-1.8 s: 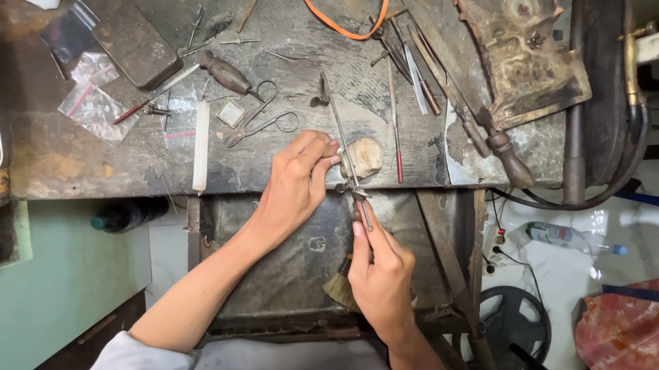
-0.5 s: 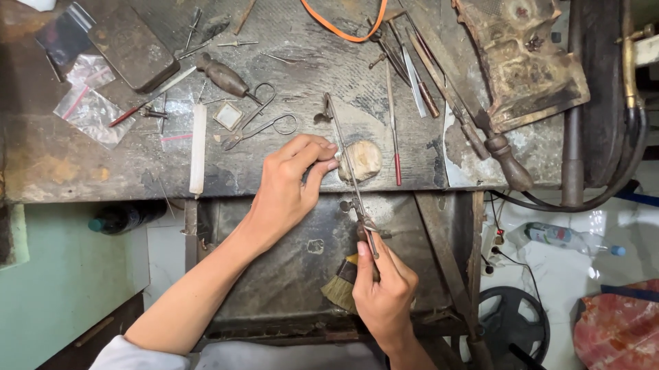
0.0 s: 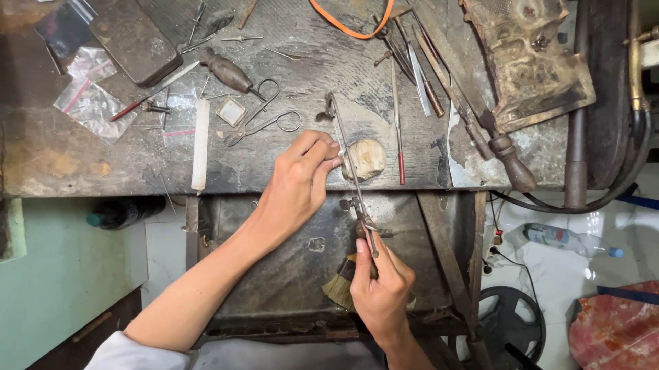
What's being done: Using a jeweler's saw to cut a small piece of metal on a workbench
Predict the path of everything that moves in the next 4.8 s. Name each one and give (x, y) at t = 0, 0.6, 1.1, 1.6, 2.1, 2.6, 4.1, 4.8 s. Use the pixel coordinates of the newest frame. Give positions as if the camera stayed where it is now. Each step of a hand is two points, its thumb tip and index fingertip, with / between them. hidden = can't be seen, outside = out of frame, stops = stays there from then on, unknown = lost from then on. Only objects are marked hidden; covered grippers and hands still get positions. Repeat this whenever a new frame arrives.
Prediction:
jeweler's saw with wooden handle: (354, 183) (359, 193) (352, 169) (360, 191) (361, 185) (360, 183) (362, 192) (363, 186)
right hand: (361, 245)/(369, 228) (365, 253)/(368, 232) (356, 233)/(359, 211) (364, 254)/(367, 232) (365, 247)/(369, 228) (364, 245)/(369, 225) (370, 253)/(372, 232) (369, 250)/(373, 230)

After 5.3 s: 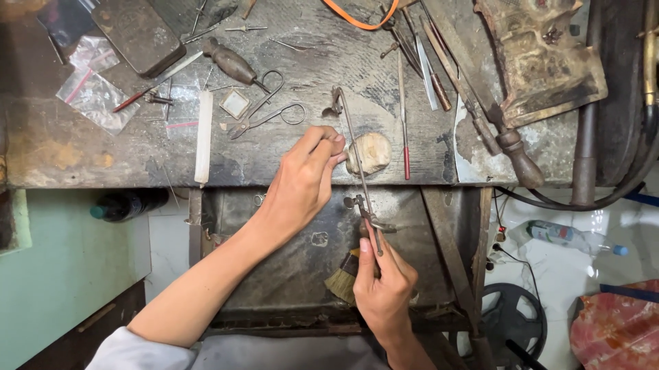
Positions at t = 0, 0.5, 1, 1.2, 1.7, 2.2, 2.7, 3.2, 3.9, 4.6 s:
jeweler's saw with wooden handle: (360, 179) (360, 179) (362, 173) (362, 182) (372, 180) (371, 181) (372, 200) (368, 170) (369, 170) (375, 195)
left hand: (336, 152)/(332, 156) (334, 151)/(333, 160) (334, 149)/(329, 162) (333, 150)/(332, 160) (341, 152)/(343, 144) (344, 163)/(339, 163) stops
right hand: (364, 244)/(368, 224) (362, 244)/(369, 223) (365, 237)/(368, 217) (364, 247)/(369, 227) (373, 248)/(380, 229) (368, 250)/(374, 229) (370, 266)/(375, 244) (368, 241)/(371, 215) (371, 245)/(375, 219) (378, 261)/(381, 235)

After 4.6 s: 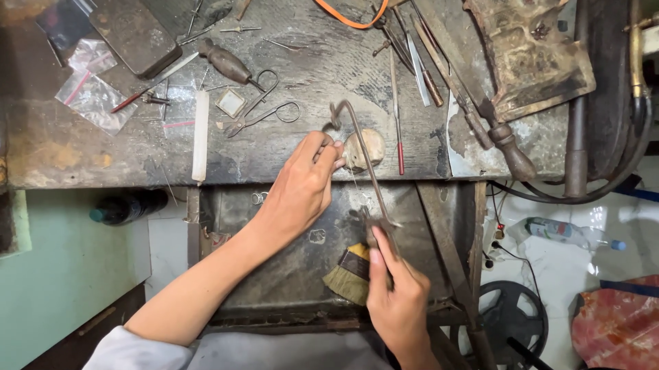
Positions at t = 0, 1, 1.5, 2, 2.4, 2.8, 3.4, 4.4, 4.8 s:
jeweler's saw with wooden handle: (370, 191) (370, 191) (365, 174) (370, 189) (366, 179) (368, 186) (369, 187) (430, 187) (422, 188)
left hand: (335, 157)/(331, 163) (335, 157)/(331, 167) (337, 158)/(330, 167) (337, 158)/(331, 165) (337, 157)/(333, 163) (335, 159)/(333, 164) (335, 159)/(334, 165) (337, 158)/(340, 148) (339, 159)/(336, 151)
right hand: (374, 255)/(377, 230) (376, 254)/(378, 231) (368, 237)/(370, 215) (374, 251)/(378, 227) (368, 242)/(372, 219) (370, 248)/(374, 225) (369, 248)/(373, 224) (406, 251)/(419, 226) (401, 250)/(413, 226)

